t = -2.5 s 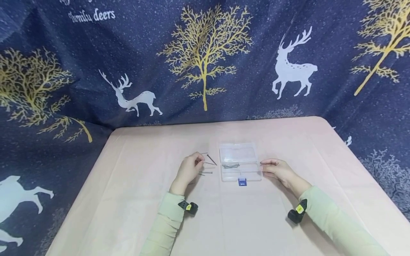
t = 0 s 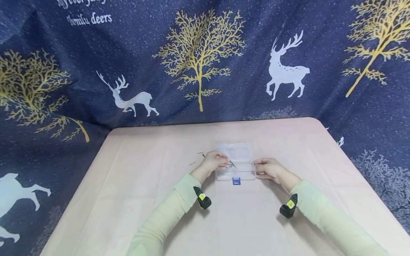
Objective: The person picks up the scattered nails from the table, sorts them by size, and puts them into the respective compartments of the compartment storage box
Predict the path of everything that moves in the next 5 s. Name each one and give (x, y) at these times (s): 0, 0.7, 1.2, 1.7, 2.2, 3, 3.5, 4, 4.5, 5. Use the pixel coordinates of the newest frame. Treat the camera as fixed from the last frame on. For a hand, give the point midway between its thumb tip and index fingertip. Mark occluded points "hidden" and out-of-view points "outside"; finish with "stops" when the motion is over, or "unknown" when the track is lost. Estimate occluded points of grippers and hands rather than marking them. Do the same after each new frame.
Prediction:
long steel nail: (204, 156) (204, 156) (204, 156) (204, 156) (207, 161) (210, 163) (205, 161) (206, 163) (205, 162) (210, 157)
left hand: (228, 160) (215, 151) (206, 149) (205, 156) (203, 159) (205, 159) (202, 160) (200, 159) (199, 158) (203, 152)

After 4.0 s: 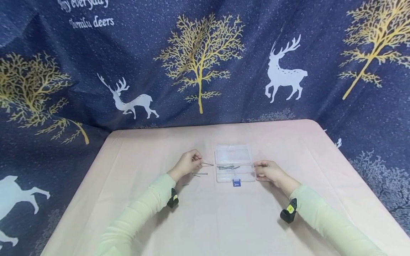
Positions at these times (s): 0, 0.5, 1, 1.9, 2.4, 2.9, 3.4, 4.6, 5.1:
long steel nail: (207, 164) (206, 163) (211, 158) (228, 157) (235, 159) (234, 159) (237, 158) (235, 164) hidden
left hand: (201, 161) (199, 160) (203, 153) (219, 154) (227, 156) (230, 159) (230, 160) (229, 158) (216, 158)

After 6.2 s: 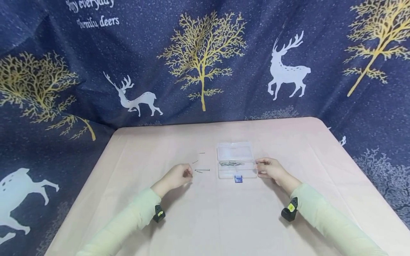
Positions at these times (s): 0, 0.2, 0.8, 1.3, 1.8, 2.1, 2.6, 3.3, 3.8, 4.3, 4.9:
short steel nail: (188, 180) (188, 180) (189, 180) (189, 180) (189, 180) (188, 176) (193, 169) (206, 166) (219, 164) (225, 165) hidden
left hand: (191, 178) (188, 181) (186, 182) (186, 182) (185, 182) (184, 179) (191, 171) (205, 169) (218, 167) (223, 167) (215, 155)

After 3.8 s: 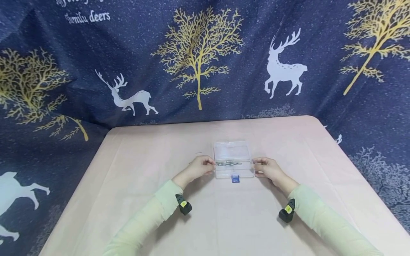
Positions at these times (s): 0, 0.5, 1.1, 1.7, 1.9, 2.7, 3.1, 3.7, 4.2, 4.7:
short steel nail: (199, 152) (199, 152) (199, 152) (199, 152) (199, 152) (200, 153) (200, 153) hidden hidden (207, 152)
left hand: (215, 167) (220, 167) (212, 155) (197, 152) (197, 152) (201, 154) (201, 154) (198, 155) (197, 154) (206, 153)

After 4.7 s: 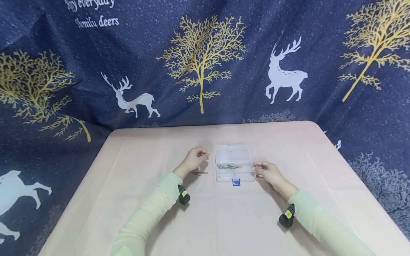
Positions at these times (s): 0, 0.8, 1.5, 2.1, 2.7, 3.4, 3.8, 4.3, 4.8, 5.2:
short steel nail: (209, 154) (222, 162) (226, 165) hidden hidden hidden hidden hidden hidden hidden
short steel nail: hidden (194, 164) (194, 164) (194, 164) (194, 164) (193, 164) (195, 163) (198, 161) (201, 160) (208, 162)
left hand: (207, 156) (221, 165) (225, 167) (212, 159) (195, 158) (193, 164) (193, 164) (191, 158) (198, 160) (206, 164)

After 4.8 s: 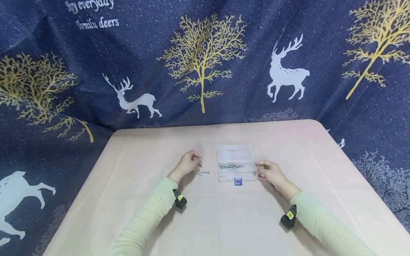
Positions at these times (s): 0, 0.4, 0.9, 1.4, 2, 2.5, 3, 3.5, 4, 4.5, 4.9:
short steel nail: (202, 159) (209, 162) (219, 164) (224, 165) hidden hidden hidden hidden hidden hidden hidden
left hand: (200, 160) (207, 163) (219, 167) (223, 169) (213, 164) (203, 169) (198, 175) stops

